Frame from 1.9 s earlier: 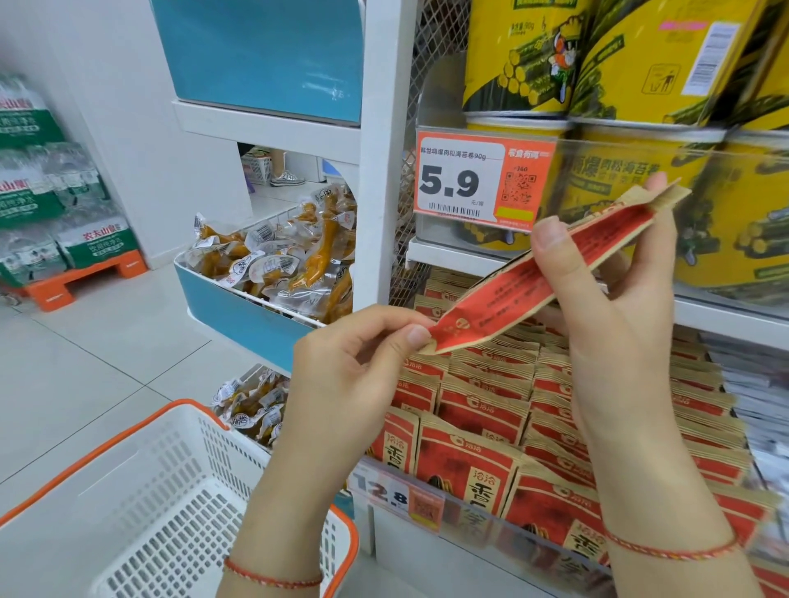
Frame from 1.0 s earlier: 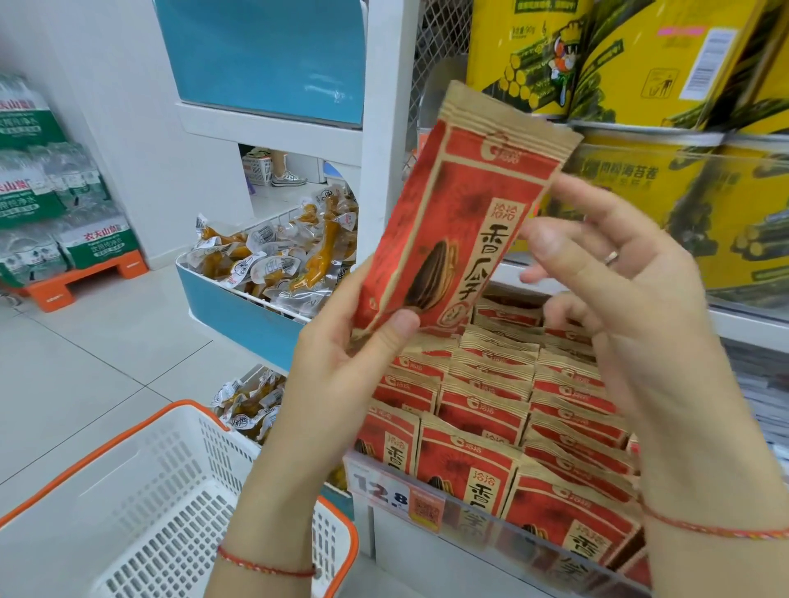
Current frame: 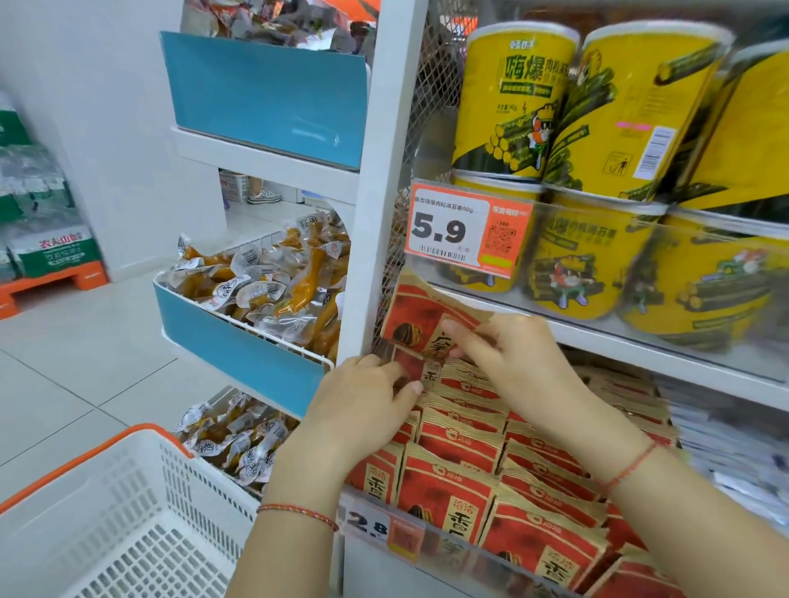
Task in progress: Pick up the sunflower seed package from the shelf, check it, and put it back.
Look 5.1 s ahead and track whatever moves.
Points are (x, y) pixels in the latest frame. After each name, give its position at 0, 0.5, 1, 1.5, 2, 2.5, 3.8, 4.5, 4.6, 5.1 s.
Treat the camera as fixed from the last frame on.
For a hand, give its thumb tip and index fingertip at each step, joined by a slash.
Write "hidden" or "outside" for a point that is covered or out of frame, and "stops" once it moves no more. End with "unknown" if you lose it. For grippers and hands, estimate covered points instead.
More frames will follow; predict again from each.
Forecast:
red and tan sunflower seed packet: (428, 323) (414, 355) (412, 358) (407, 356) (409, 358) (404, 353) hidden hidden hidden hidden
red and tan sunflower seed packet: hidden hidden hidden hidden hidden (400, 381) (416, 372) (430, 397) (432, 397) (383, 344)
left hand: (418, 376)/(406, 377) (418, 380)/(410, 376) (417, 378)/(413, 365) (417, 379)/(412, 366) (409, 377)/(406, 356) (394, 384)/(399, 371) (407, 330)/(429, 316) (414, 331)/(458, 361) (416, 331)/(454, 368) (342, 316)/(381, 313)
right hand: (443, 319)/(464, 355) (424, 348)/(427, 303) (424, 342)/(428, 359) (417, 366)/(439, 356) (409, 346)/(411, 323) (413, 365)/(413, 364) (471, 317)/(447, 309) (479, 317)/(455, 327) (480, 314)/(458, 327) (433, 404)/(410, 399)

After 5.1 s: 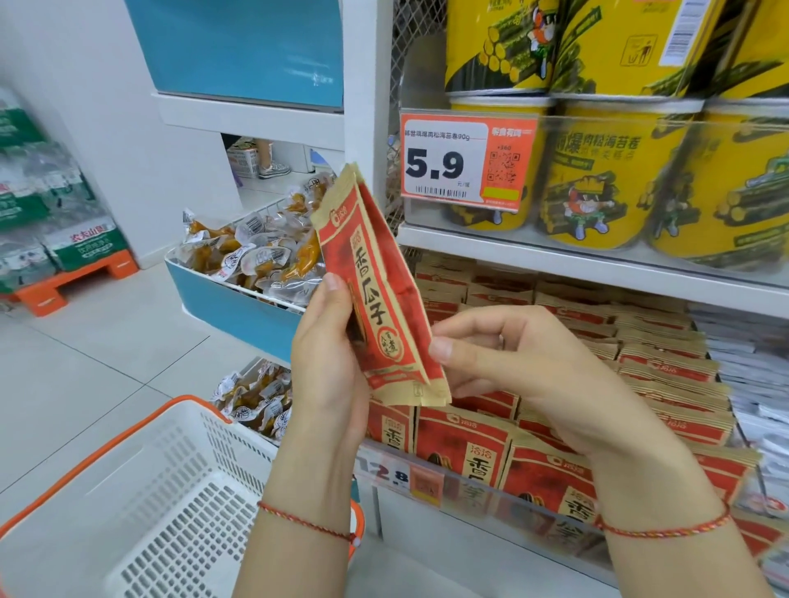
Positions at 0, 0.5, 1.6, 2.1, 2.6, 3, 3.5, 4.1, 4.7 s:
red and tan sunflower seed packet: (380, 293) (370, 294) (419, 312) (454, 333) (394, 304) (343, 282) (355, 284) (394, 296) (447, 314)
left hand: (337, 270)/(379, 263) (324, 273)/(362, 260) (442, 298)/(438, 241) (482, 320)/(489, 282) (417, 263)/(398, 236) (342, 247)/(309, 240) (343, 249)/(327, 245) (369, 265)/(395, 254) (438, 326)/(431, 277)
right hand: (433, 349)/(412, 347) (430, 351)/(409, 354) (509, 255)/(487, 274) (510, 254)/(497, 292) (474, 277)/(452, 311) (416, 364)/(410, 369) (428, 349)/(422, 371) (417, 334)/(399, 299) (462, 322)/(473, 275)

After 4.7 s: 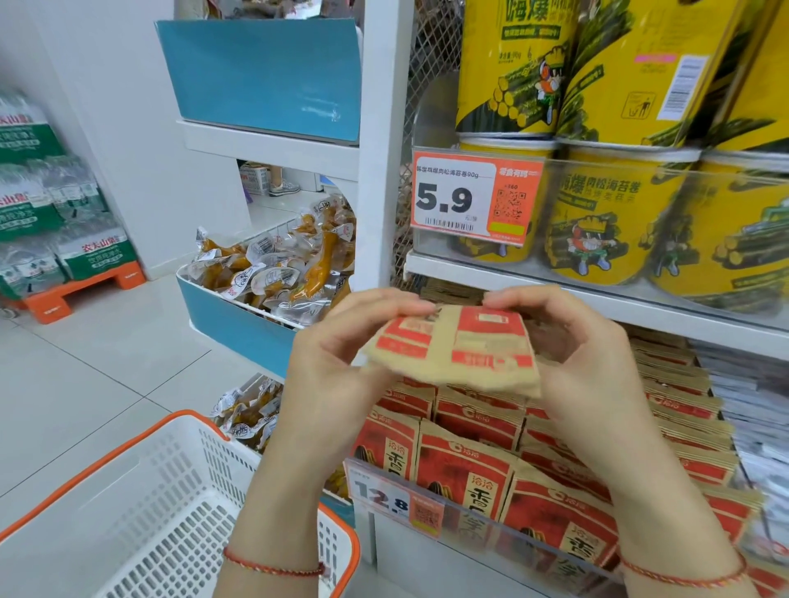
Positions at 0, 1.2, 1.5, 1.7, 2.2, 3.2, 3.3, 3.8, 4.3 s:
red and tan sunflower seed packet: (454, 345) (418, 339) (417, 353) (421, 353) (417, 347) hidden hidden hidden hidden
red and tan sunflower seed packet: hidden hidden hidden hidden (407, 376) (449, 323) (441, 326) (443, 335) (426, 302)
left hand: (445, 357)/(440, 310) (420, 363)/(414, 401) (417, 365)/(410, 403) (415, 365)/(424, 373) (406, 365)/(406, 348) (427, 340)/(439, 313) (415, 326)/(434, 309) (410, 304)/(454, 318) (403, 296)/(429, 295)
right hand: (468, 352)/(480, 308) (424, 330)/(423, 329) (427, 337)/(414, 303) (437, 333)/(429, 322) (415, 353)/(416, 338) (503, 222)/(509, 229) (528, 232)/(498, 248) (492, 258)/(467, 272) (476, 299)/(449, 311)

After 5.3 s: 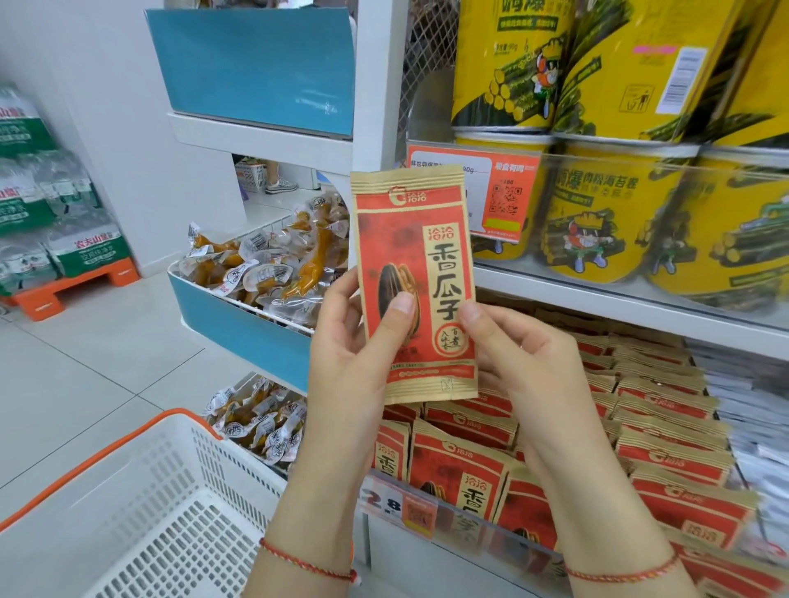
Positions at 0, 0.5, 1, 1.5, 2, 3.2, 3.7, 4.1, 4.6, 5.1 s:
red and tan sunflower seed packet: (417, 287) (387, 332) (447, 321) (458, 347) (368, 296) (440, 289) (434, 242) (427, 290) (403, 364) (397, 352)
left hand: (410, 302)/(391, 262) (402, 270)/(420, 301) (502, 361)/(472, 262) (489, 360)/(468, 274) (377, 281)/(334, 243) (382, 287)/(422, 280) (417, 277)/(410, 231) (390, 358)/(370, 407) (384, 360)/(387, 353) (382, 365)/(393, 338)
right hand: (466, 305)/(441, 298) (434, 327)/(402, 359) (478, 281)/(488, 277) (531, 279)/(507, 276) (439, 353)/(425, 350) (440, 357)/(429, 322) (442, 299)/(444, 246) (419, 328)/(430, 295) (416, 347)/(410, 308) (394, 350)/(403, 340)

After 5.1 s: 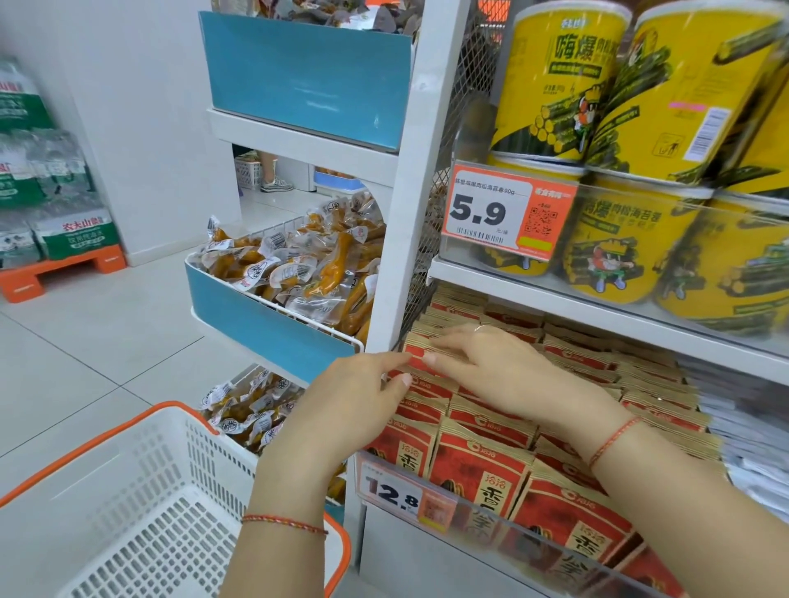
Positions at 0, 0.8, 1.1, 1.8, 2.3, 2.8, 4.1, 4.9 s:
red and tan sunflower seed packet: (427, 385) (518, 283) (495, 393) (490, 378) (475, 364) (450, 340) (471, 338) (515, 378)
left hand: (413, 366)/(419, 341) (403, 281)/(410, 277) (466, 331)/(479, 358) (452, 323)/(493, 338) (438, 314)/(477, 326) (412, 302)/(450, 322) (476, 303)/(459, 291) (531, 340)/(493, 342)
right hand: (421, 353)/(425, 344) (598, 194)/(586, 211) (526, 288)/(524, 296) (514, 303)/(511, 316) (482, 325)/(477, 329) (466, 341)/(443, 347) (512, 304)/(492, 320) (528, 302)/(515, 319)

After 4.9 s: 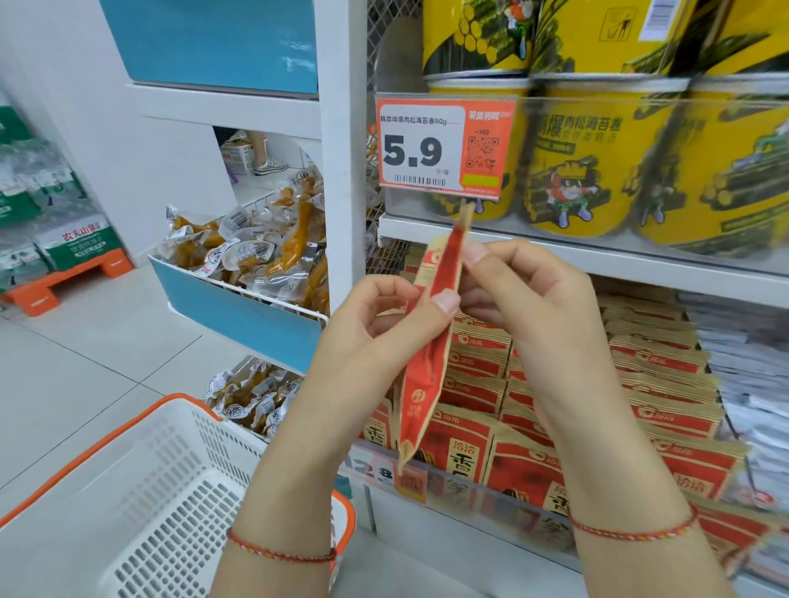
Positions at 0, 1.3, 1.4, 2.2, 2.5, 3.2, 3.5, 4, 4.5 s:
red and tan sunflower seed packet: (430, 339) (314, 277) (321, 275) (323, 242) (397, 261) (393, 307) (372, 335) (384, 318) (382, 348)
left hand: (462, 293)/(435, 300) (321, 235)/(293, 260) (332, 233)/(295, 255) (366, 261)/(349, 222) (381, 276)/(378, 230) (366, 350)/(333, 401) (364, 348)/(350, 397) (363, 349)/(357, 393) (364, 350)/(367, 381)
right hand: (459, 248)/(446, 271) (375, 371)/(374, 335) (357, 377)/(356, 310) (383, 340)/(369, 268) (411, 288)/(421, 218) (401, 313)/(402, 296) (400, 314)/(400, 265) (414, 272)/(410, 273) (429, 324)/(391, 300)

